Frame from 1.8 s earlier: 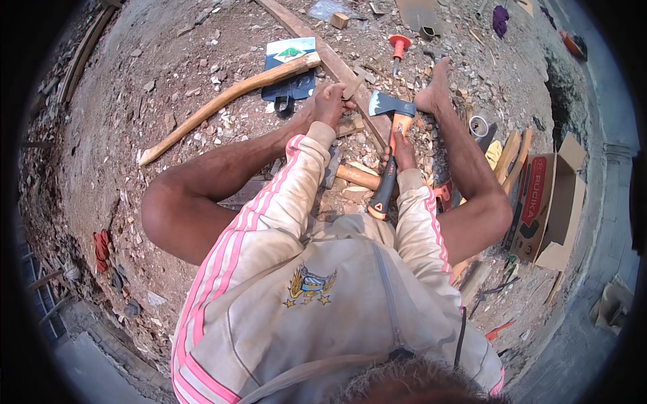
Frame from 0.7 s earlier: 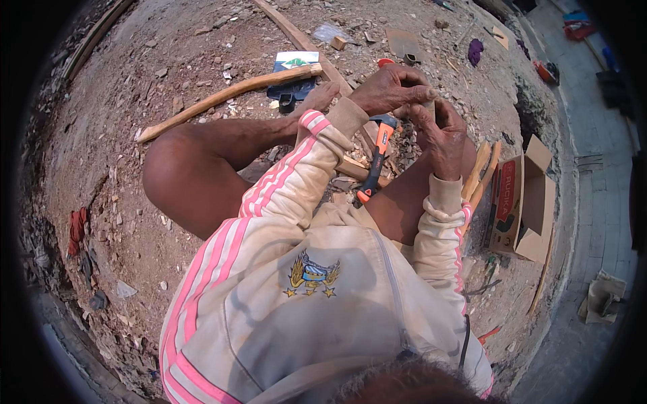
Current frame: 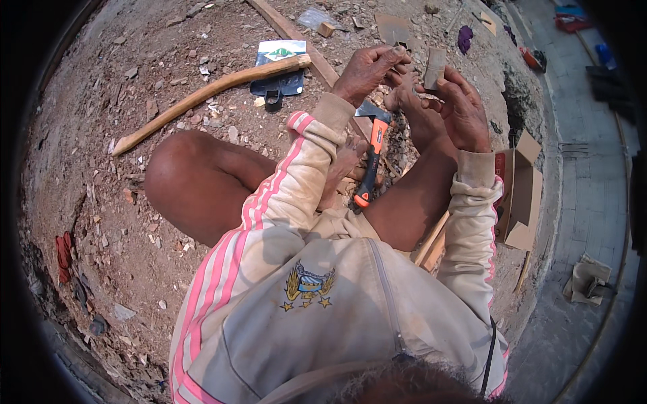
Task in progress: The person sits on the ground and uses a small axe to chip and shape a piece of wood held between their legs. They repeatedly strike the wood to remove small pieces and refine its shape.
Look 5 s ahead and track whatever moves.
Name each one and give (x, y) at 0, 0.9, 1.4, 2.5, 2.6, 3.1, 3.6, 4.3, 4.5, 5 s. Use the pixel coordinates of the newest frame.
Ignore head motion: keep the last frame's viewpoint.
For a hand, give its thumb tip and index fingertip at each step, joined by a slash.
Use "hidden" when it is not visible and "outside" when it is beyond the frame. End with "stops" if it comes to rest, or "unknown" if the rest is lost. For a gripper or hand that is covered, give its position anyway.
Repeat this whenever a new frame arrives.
orange and black hatchet: (376, 141) (377, 145) (383, 117) (385, 115) (372, 122) (379, 126) (381, 122) (373, 131) stops
small wooden wedge: (435, 70) (338, 100) (345, 103) (347, 104) (343, 103) (344, 104) (344, 105) (338, 104) (337, 101) (344, 102)
left hand: (401, 49)/(409, 64) (340, 99)/(337, 96) (344, 101)/(340, 97) (344, 104)/(340, 99) (344, 103)/(341, 99) (341, 104)/(338, 97) (340, 105)/(338, 99) (332, 103)/(332, 99) (332, 99)/(330, 92) (339, 100)/(338, 96)
right hand: (442, 78)/(431, 67) (368, 151)/(373, 151) (375, 132)/(383, 123) (375, 120)/(379, 120) (368, 128)/(371, 129) (373, 132)/(376, 133) (374, 129)/(377, 130) (368, 139)/(369, 139) stops

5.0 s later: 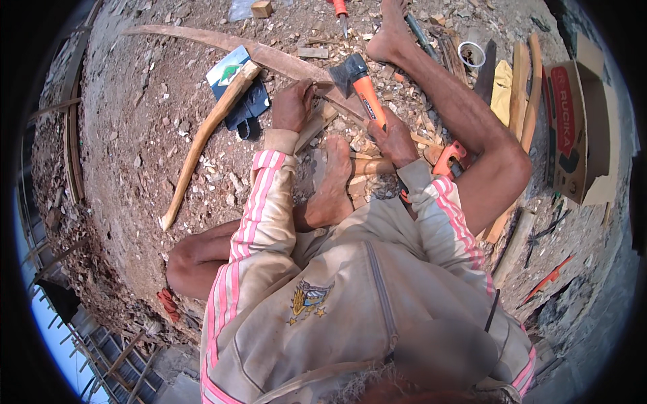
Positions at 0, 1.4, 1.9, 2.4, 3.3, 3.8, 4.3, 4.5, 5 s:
orange and black hatchet: (373, 106) (369, 101) (370, 97) (375, 94) (363, 92) (361, 99) (380, 114) (360, 113) (360, 113)
small wooden wedge: (321, 87) (329, 86) (324, 88) (325, 86) (327, 85) (323, 89) (319, 78) (311, 97) (344, 158)
left hand: (314, 89)/(312, 83) (326, 86)/(322, 85) (319, 85)/(316, 81) (320, 86)/(312, 89) (325, 83)/(315, 86) (321, 85)/(311, 93) (300, 89)/(314, 99) (290, 105)/(305, 113) (218, 81)/(215, 84)
right hand: (368, 121)/(377, 118) (362, 113)/(372, 111) (365, 112)/(374, 110) (366, 110)/(376, 104) (356, 107)/(366, 99) (355, 114)/(366, 109) (372, 114)/(390, 118) (338, 110)/(346, 90) (341, 160)/(353, 160)

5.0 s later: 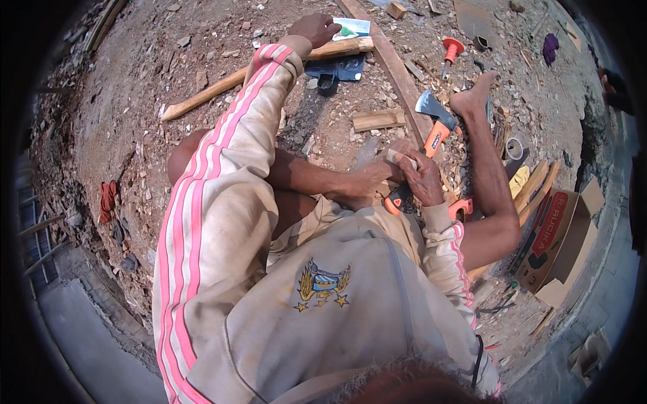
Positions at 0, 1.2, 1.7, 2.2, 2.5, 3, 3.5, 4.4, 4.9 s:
long curved wooden handle: (243, 77) (234, 72) (238, 97) (266, 81) (259, 79) (271, 83) (274, 86) (264, 75) (231, 95)
dark metal hoe head with green sticker: (337, 59) (337, 59) (345, 93) (354, 93) (351, 95) (355, 118) (350, 110) (355, 97) (365, 87)
left hand: (340, 29)/(331, 30) (251, 29)/(257, 48) (279, 69)/(272, 84) (306, 84)/(303, 70) (303, 88)/(305, 65) (301, 101)/(312, 77) (308, 97)/(311, 80) (328, 71)/(321, 65) (268, 40)/(264, 66)
right hand: (397, 158)/(402, 165) (332, 105)/(337, 76) (364, 138)/(361, 106) (381, 103)/(393, 83) (368, 103)/(383, 81) (371, 108)/(380, 84) (367, 97)/(377, 74) (369, 65)/(378, 57) (379, 43)/(385, 49)

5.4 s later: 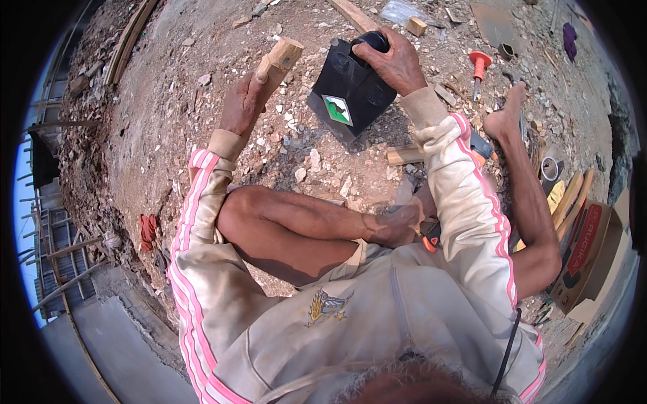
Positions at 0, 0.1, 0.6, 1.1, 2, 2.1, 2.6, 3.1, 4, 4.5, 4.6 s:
long curved wooden handle: (243, 116) (243, 109) (307, 129) (362, 112) (338, 109) (316, 118) stops
dark metal hoe head with green sticker: (352, 89) (328, 87) (318, 91) stops
hand saw with orange handle: (548, 185) (548, 185) (548, 185) (548, 185) (590, 226) (564, 203) (471, 164) (464, 164) (458, 175) (460, 181) (456, 156)
left hand: (263, 72)/(268, 86) (260, 69)/(267, 83) (351, 81)/(337, 109) (409, 107)/(392, 97) (420, 95)/(413, 91) (416, 92)/(407, 84) (406, 95)/(396, 88) (410, 88)/(391, 89) stops
right hand: (352, 52)/(366, 45) (348, 50)/(362, 49) (458, 153)/(460, 145) (546, 244)/(549, 238) (551, 284)/(564, 281) (539, 262)/(556, 253) (463, 218)/(482, 195) (451, 225)/(475, 199) (449, 239)/(469, 208) (450, 244)/(467, 211) (450, 232)/(465, 199)

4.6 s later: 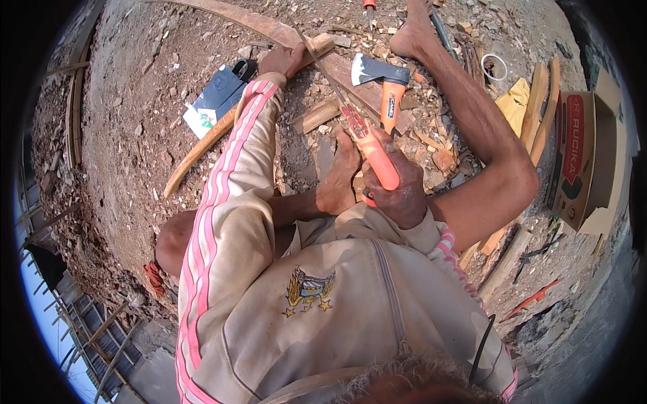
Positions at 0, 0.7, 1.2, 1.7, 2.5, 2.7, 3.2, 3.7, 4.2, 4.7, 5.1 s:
long curved wooden handle: (228, 119) (228, 121) (225, 123) (227, 119) (225, 129) (228, 128) (249, 96) (266, 85) (268, 82) stops
hand saw with orange handle: (344, 103) (354, 121) (339, 102) (342, 99) (343, 96) (363, 123) (343, 100) (330, 88) (343, 105) (337, 101) (329, 90)
left hand: (304, 48)/(292, 57) (300, 52)/(294, 51) (300, 49)/(293, 45) (300, 52)/(299, 45) (301, 48)/(295, 53) (299, 49)/(294, 54) (296, 46)/(298, 56) (294, 46)/(297, 54) (290, 47)/(293, 62) stops
right hand: (374, 187)/(376, 144) (376, 192)/(383, 147) (369, 180)/(375, 134) (367, 179)/(374, 138) (367, 167)/(369, 141) (381, 191)/(385, 162) (367, 170)/(373, 129) (359, 153)/(364, 110) (365, 167)/(371, 124) (356, 166)/(362, 123) (351, 160)/(358, 117)

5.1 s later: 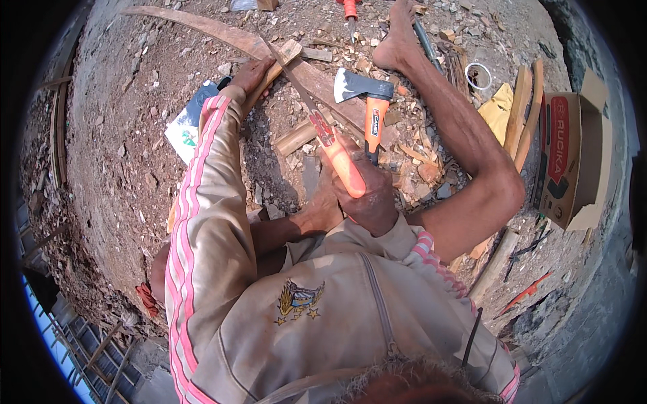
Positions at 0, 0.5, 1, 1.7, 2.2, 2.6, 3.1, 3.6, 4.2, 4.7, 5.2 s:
long curved wooden handle: (251, 97) (215, 148) (220, 149) (222, 147) (223, 147) (225, 145) (229, 141) (228, 138) (222, 146) (217, 147) (207, 160)
hand saw with orange handle: (312, 109) (313, 105) (336, 121) (328, 113) (358, 147) (352, 136) (346, 151) (346, 141) (362, 164) (356, 159) (347, 135)
left hand: (272, 58)/(275, 75) (274, 64)/(271, 74) (286, 68)/(278, 76) (292, 73)/(282, 79) (295, 71)/(285, 91) (299, 79)/(285, 90) (295, 84)/(282, 88) (297, 86)/(283, 89) (293, 90)/(279, 91) (289, 78)/(281, 85) (286, 69)/(280, 90)
right hand: (338, 181)/(343, 138) (345, 172)/(347, 130) (375, 183)/(373, 144) (372, 177)/(369, 137) (389, 203)/(389, 167) (388, 209)/(391, 172) (370, 214)/(377, 174) (378, 217)/(382, 177) (381, 225)/(386, 187) (378, 225)/(383, 186) (384, 207)/(386, 170)

